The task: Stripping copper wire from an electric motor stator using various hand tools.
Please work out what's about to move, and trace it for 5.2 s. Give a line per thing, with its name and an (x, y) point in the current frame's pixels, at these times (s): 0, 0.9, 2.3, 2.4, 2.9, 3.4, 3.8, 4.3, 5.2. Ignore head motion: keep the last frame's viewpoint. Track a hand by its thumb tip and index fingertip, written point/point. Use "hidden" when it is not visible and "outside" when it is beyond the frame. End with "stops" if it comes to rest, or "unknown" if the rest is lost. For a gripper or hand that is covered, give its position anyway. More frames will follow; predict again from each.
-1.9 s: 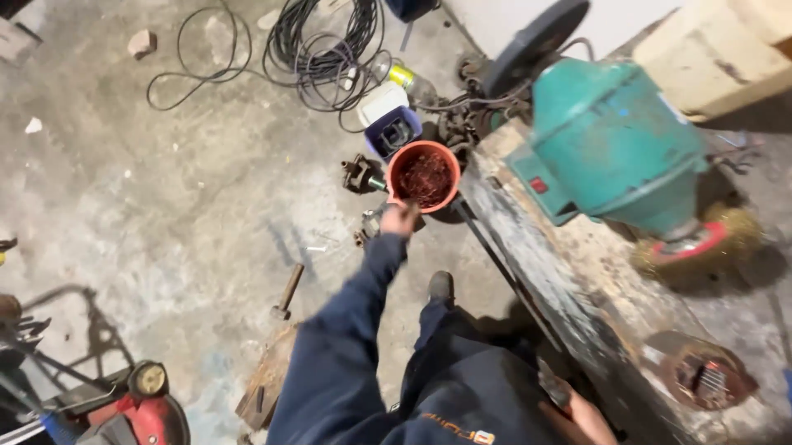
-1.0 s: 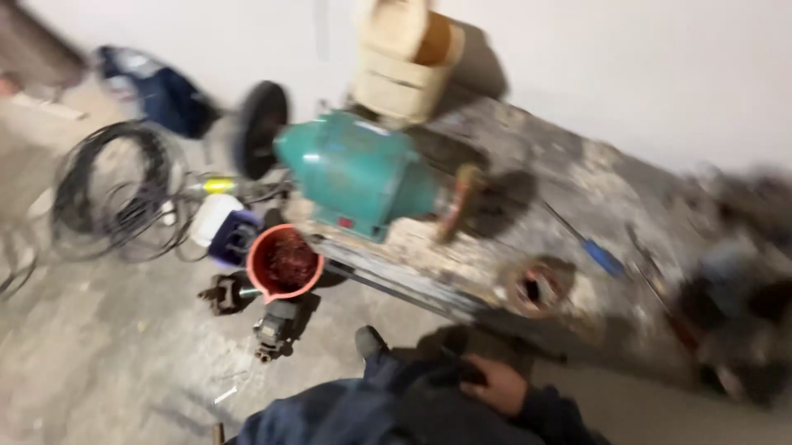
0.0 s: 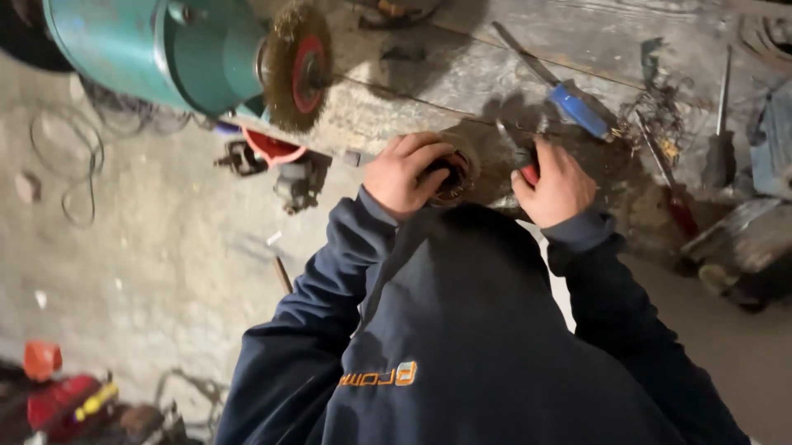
red and black handled pliers: (523, 157) (511, 145) (511, 145) (511, 145) (528, 149) (529, 156) (565, 178) (509, 178) (515, 209)
left hand: (440, 172)/(446, 145) (429, 159)/(452, 124) (434, 189)/(441, 131) (438, 194)/(440, 133) (443, 204)/(445, 167) (456, 180)/(454, 170) (452, 182)/(457, 163) (450, 178)/(447, 163) (459, 192)/(450, 136)
right hand: (514, 176)/(532, 145) (445, 159)/(444, 143) (418, 183)/(429, 173) (422, 181)/(433, 173) (523, 164)/(537, 149) (527, 184)/(550, 159) (535, 232)/(531, 197) (552, 184)/(543, 145) (539, 243)/(533, 223)

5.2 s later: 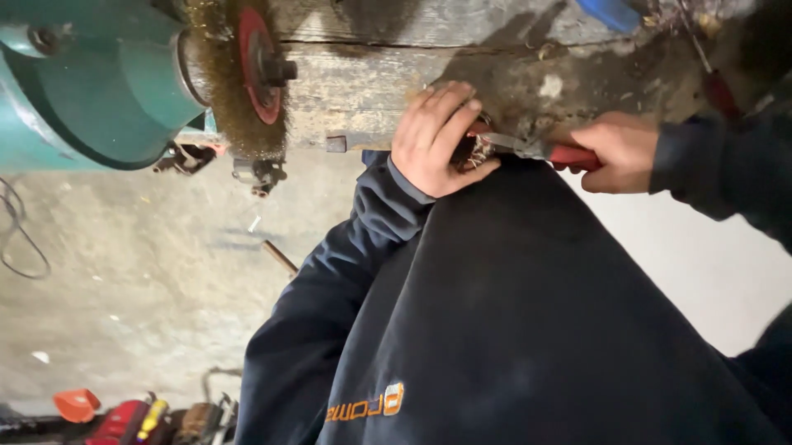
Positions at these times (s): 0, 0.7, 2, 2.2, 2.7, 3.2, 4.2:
red and black handled pliers: (547, 151) (554, 150) (537, 139) (525, 147) (527, 141) (571, 123) (563, 124)
bundle of copper wire strands: hidden hidden hidden hidden hidden (419, 132) (469, 109)
left hand: (492, 158)/(476, 99) (466, 132)/(503, 108) (487, 127)/(494, 113) (473, 125)/(471, 112) (452, 127)/(456, 99) (426, 149)/(422, 99) outside
right hand: (583, 183)/(569, 160) (566, 162)/(563, 105) (579, 128)/(564, 94) (546, 163)/(531, 128) (566, 139)/(552, 102) (560, 171)/(566, 115) (562, 172)/(558, 117)

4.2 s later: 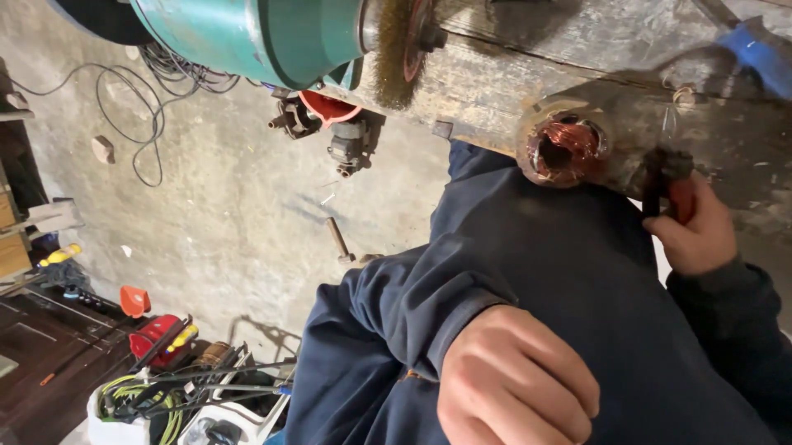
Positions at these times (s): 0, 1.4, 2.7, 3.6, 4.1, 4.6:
motor stator with copper windings: (563, 146) (571, 127) (634, 137) (630, 119) (631, 146) (633, 151)
red and black handled pliers: (668, 176) (648, 84) (677, 173) (686, 207) (694, 205) (640, 192)
bundle of copper wire strands: (572, 136) (530, 128) (534, 116) (535, 173) (564, 113) (562, 119)
left hand: outside/(526, 441) (550, 192)/(518, 114) (633, 134)/(652, 98) (636, 162)/(638, 149) (653, 149)/(645, 136) (652, 153)/(652, 137)
right hand: (652, 222)/(666, 167) (609, 118)/(625, 100) (687, 211)/(720, 145) (654, 214)/(703, 165) (656, 204)/(723, 159) (646, 212)/(663, 193)

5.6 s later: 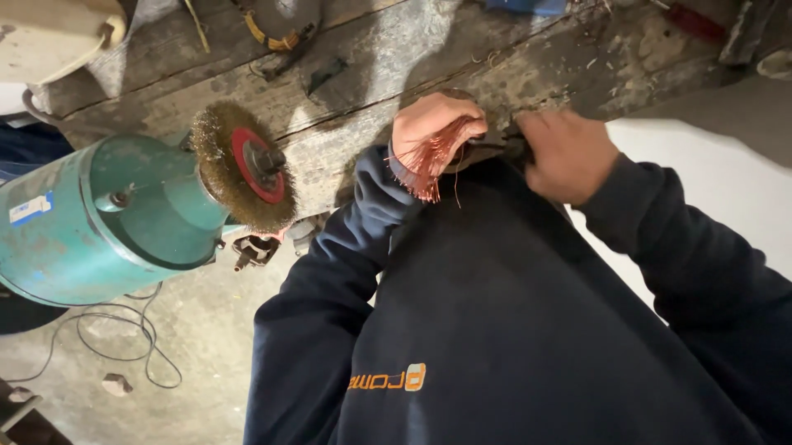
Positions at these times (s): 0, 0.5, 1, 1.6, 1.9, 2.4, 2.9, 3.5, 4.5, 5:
motor stator with copper windings: (460, 130) (457, 123) (454, 131) (448, 116) (464, 126) (458, 123) (461, 141) (465, 140) (447, 132) (447, 132)
red and black handled pliers: (515, 146) (519, 128) (505, 139) (506, 145) (498, 138) (522, 80) (499, 111) (530, 122) (562, 78) (562, 78)
bundle of copper wire strands: (436, 156) (443, 160) (424, 161) (438, 169) (421, 152) (411, 147) (397, 149) (357, 161) (474, 300) (337, 398)
left hand: (487, 128)/(480, 114) (493, 131)/(484, 116) (474, 109)/(465, 103) (490, 123)/(482, 113) (467, 100)/(469, 95) (477, 127)/(478, 130) (469, 117)/(476, 117) (440, 135)/(451, 126) (490, 305)/(493, 293) (339, 387)/(321, 385)
right hand: (533, 152)/(526, 122) (534, 149)/(526, 91) (524, 145)/(518, 98) (514, 165)/(497, 111) (531, 176)/(503, 110) (533, 96)/(489, 76) (517, 110)/(479, 76) (543, 152)/(512, 84) (477, 263)/(454, 272) (351, 390)/(342, 378)

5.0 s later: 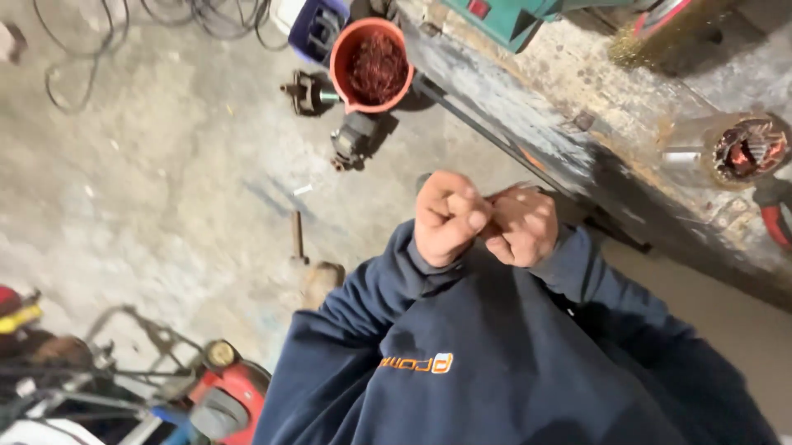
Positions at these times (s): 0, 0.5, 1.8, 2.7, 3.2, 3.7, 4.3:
bundle of copper wire strands: (490, 218) (448, 167) (518, 210) (383, 133) (389, 66) hidden hidden
left hand: (484, 215)/(476, 196) (418, 144)/(413, 140) (494, 186)/(508, 178) (378, 146)/(379, 134) (409, 125)/(411, 120) (636, 197)/(649, 185) (688, 169)/(753, 125)
right hand: (482, 228)/(486, 212) (451, 233)/(460, 177) (528, 206)/(512, 221) (492, 208)/(497, 201) (522, 249)/(529, 237) (711, 241)/(714, 231) (746, 199)/outside

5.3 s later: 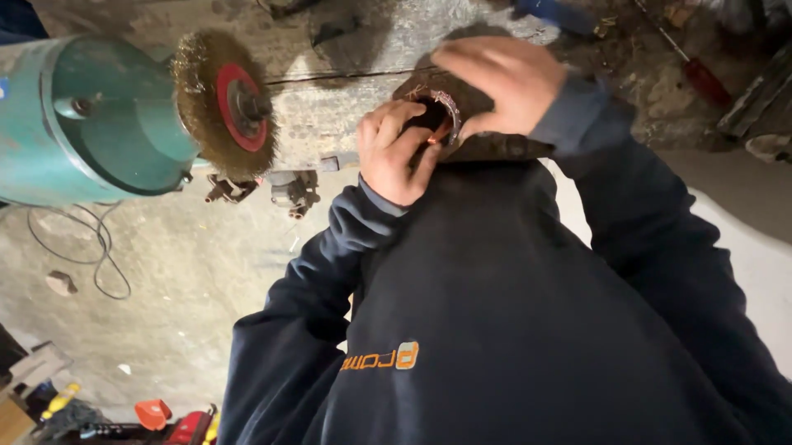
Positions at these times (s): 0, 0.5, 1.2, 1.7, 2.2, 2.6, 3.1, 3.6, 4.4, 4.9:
motor stator with copper windings: (431, 117) (437, 125) (429, 121) (416, 121) (421, 111) (415, 117) (419, 110) (415, 109) (425, 129) (432, 117)
red and black handled pliers: (554, 103) (547, 106) (524, 126) (465, 133) (483, 129) (483, 123) (478, 101) (464, 104) (495, 112) (478, 103)
left hand: (437, 148)/(431, 135) (445, 131)/(440, 120) (433, 133)/(426, 122) (427, 136)/(414, 128) (426, 127)/(416, 98) (429, 141)/(412, 115) (426, 135)/(420, 122) (421, 130)/(424, 121) (419, 132)/(413, 92) (425, 114)/(425, 89)
right hand: (467, 133)/(443, 55) (539, 124)/(559, 88) (535, 139)/(537, 87) (493, 120)/(483, 68) (499, 147)/(508, 110) (497, 119)/(492, 83) (500, 85)/(484, 27) (483, 88)/(468, 30) (536, 125)/(501, 110) (496, 99)/(478, 51)

